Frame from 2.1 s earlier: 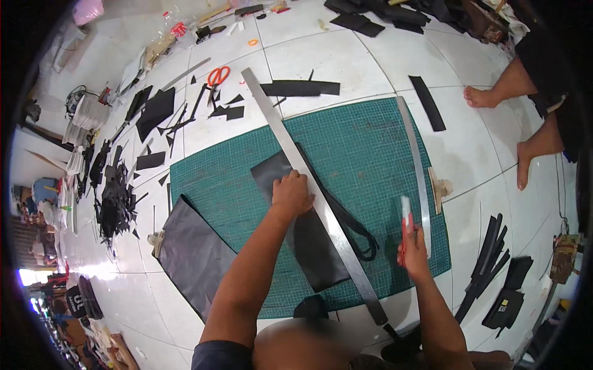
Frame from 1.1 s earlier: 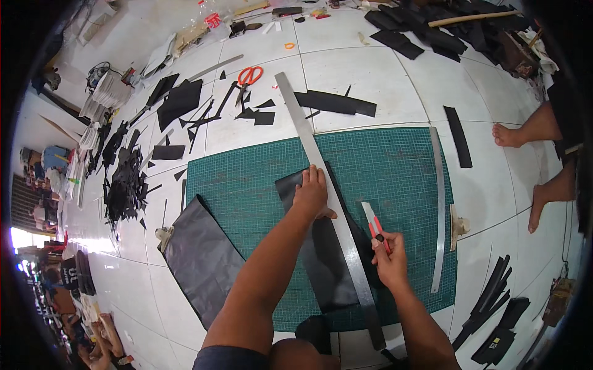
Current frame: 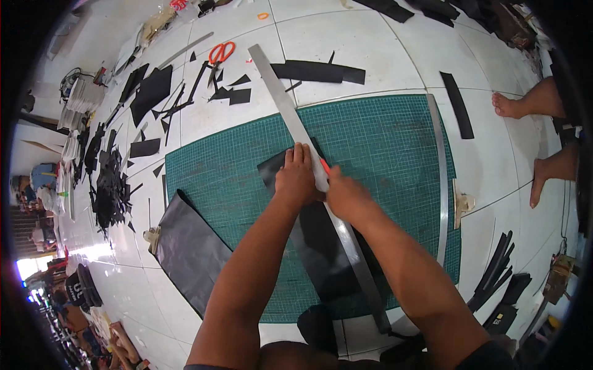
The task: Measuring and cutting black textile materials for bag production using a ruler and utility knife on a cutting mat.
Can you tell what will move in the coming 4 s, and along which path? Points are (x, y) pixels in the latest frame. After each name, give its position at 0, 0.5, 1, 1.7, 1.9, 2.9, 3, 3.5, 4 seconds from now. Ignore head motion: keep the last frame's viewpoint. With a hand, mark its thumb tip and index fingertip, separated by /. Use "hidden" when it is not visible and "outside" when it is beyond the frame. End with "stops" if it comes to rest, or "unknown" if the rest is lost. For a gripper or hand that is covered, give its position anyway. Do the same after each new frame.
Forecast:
red utility knife: (327, 169) (358, 207) (319, 154) (355, 202) (328, 155) (369, 255) (377, 259) (394, 147) (322, 156)
bunch of thin black fabric strips: (367, 252) (367, 252) (367, 252) (367, 252) (367, 252) (367, 252) (367, 252) (360, 186) (374, 196)
right hand: (334, 190)/(337, 178) (358, 231)/(367, 217) (324, 174)/(330, 163) (361, 227)/(367, 216) (332, 177)/(340, 166) (373, 276)/(381, 262) (382, 278)/(389, 265) (377, 160)/(383, 161) (325, 177)/(332, 166)

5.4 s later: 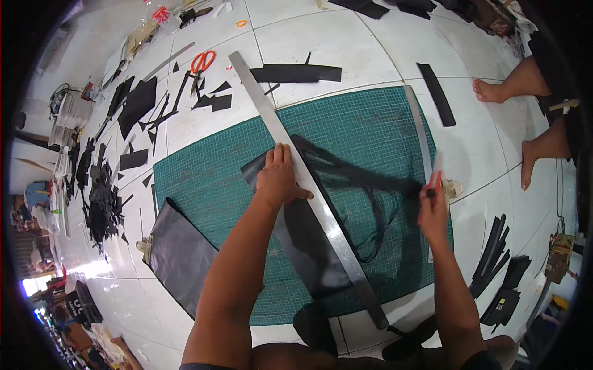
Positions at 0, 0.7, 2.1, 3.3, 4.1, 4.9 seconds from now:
red utility knife: (435, 184) (299, 154) (371, 231) (297, 157) (337, 137) (392, 148)
long wide steel ruler: (309, 186) (302, 180) (302, 188) (296, 181) (299, 177) (295, 183)
bunch of thin black fabric strips: (371, 185) (357, 173) (351, 181) (372, 135) (387, 136) (391, 99)
right hand: (423, 193)/(426, 185) (305, 176)/(310, 164) (371, 245)/(377, 234) (303, 177)/(309, 164) (338, 156)/(351, 137) (380, 162)/(395, 154)

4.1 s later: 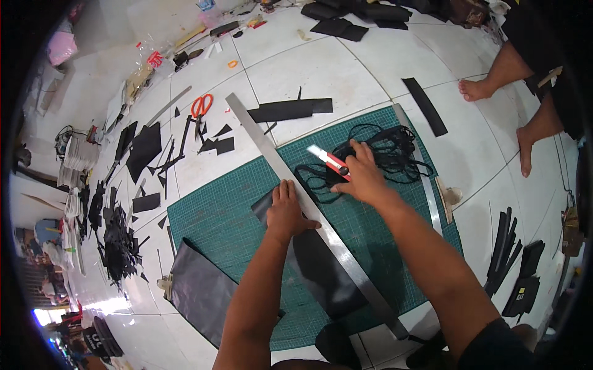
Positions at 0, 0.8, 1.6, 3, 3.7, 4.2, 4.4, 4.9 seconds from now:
red utility knife: (336, 166) (389, 169) (420, 230) (451, 247) stops
long wide steel ruler: (308, 206) (305, 213) (344, 167) stops
long folded black fabric panel: (309, 252) (309, 252) (312, 245) (288, 221) stops
bunch of thin black fabric strips: (385, 155) (383, 120) (382, 126) stops
left hand: (316, 227)/(286, 182) (310, 228)/(281, 183) (350, 308)/(343, 288) (222, 276)/(219, 269) (211, 272)/(207, 267) stops
right hand: (340, 183)/(350, 163) (378, 184)/(392, 174) (407, 231)/(418, 230) (447, 249)/(456, 244) stops

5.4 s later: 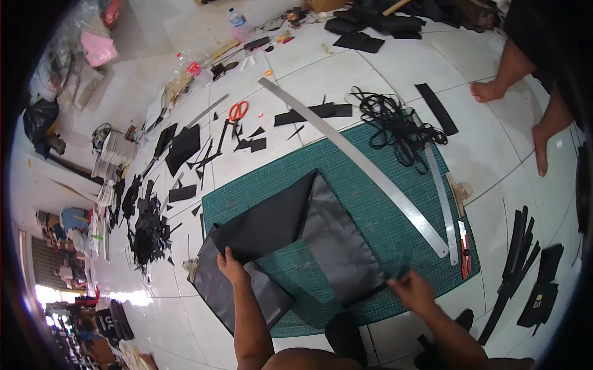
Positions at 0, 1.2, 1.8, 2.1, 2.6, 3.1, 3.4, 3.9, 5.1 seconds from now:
long folded black fabric panel: (310, 213) (319, 216) (317, 217) (318, 219) (318, 217) (320, 213) (315, 232) (324, 234) (304, 229)
left hand: (228, 247)/(228, 243) (344, 257)/(344, 263) (338, 258)/(337, 262) (338, 259)/(336, 263) (258, 224)/(248, 225) (262, 223)/(247, 221) (282, 201)/(266, 184) (305, 207)/(305, 193) (256, 203)/(260, 199)
right hand: (392, 284)/(406, 279) (356, 290)/(359, 282) (349, 292)/(349, 283) (351, 292)/(352, 283) (443, 266)/(445, 251) (485, 222)/(484, 206) (383, 177)/(371, 149) (334, 206)/(336, 198) (300, 199)/(305, 185)

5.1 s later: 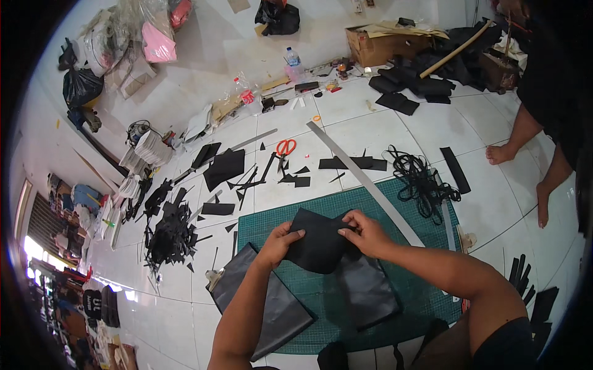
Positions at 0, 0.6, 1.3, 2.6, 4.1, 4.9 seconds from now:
long folded black fabric panel: (340, 257) (349, 262) stops
left hand: (304, 231)/(307, 228) (322, 243)/(325, 226) (313, 246)/(309, 238) (294, 251)/(297, 250) (298, 256)/(295, 252) (303, 254)/(304, 257)
right hand: (342, 232)/(346, 223) (334, 243)/(335, 230) (333, 245)/(335, 233) (360, 240)/(360, 224) (338, 244)/(336, 235) (340, 242)/(340, 238)

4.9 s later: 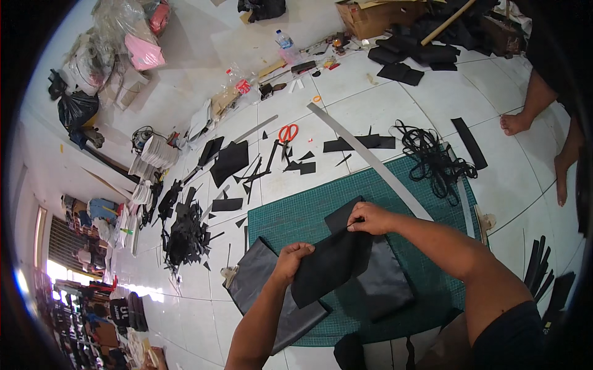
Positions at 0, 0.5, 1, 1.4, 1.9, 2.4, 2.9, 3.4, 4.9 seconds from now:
long folded black fabric panel: (357, 255) (363, 256) (375, 270) (367, 264) (377, 266) stops
black fabric pouch with yellow label: hidden hidden hidden hidden hidden hidden (481, 166) (287, 259) (241, 261)
left hand: (312, 247)/(313, 249) (318, 251)/(317, 251) (341, 276)/(344, 272) (329, 272)/(332, 269) (336, 276)/(341, 274) (351, 267)/(353, 264) (330, 264)/(368, 211) (258, 241)/(261, 219) (180, 226)/(220, 213)
right hand: (350, 231)/(350, 226) (361, 234)/(354, 216) (392, 224)/(392, 213) (496, 216)/(499, 210) (525, 342)/(530, 341) unknown

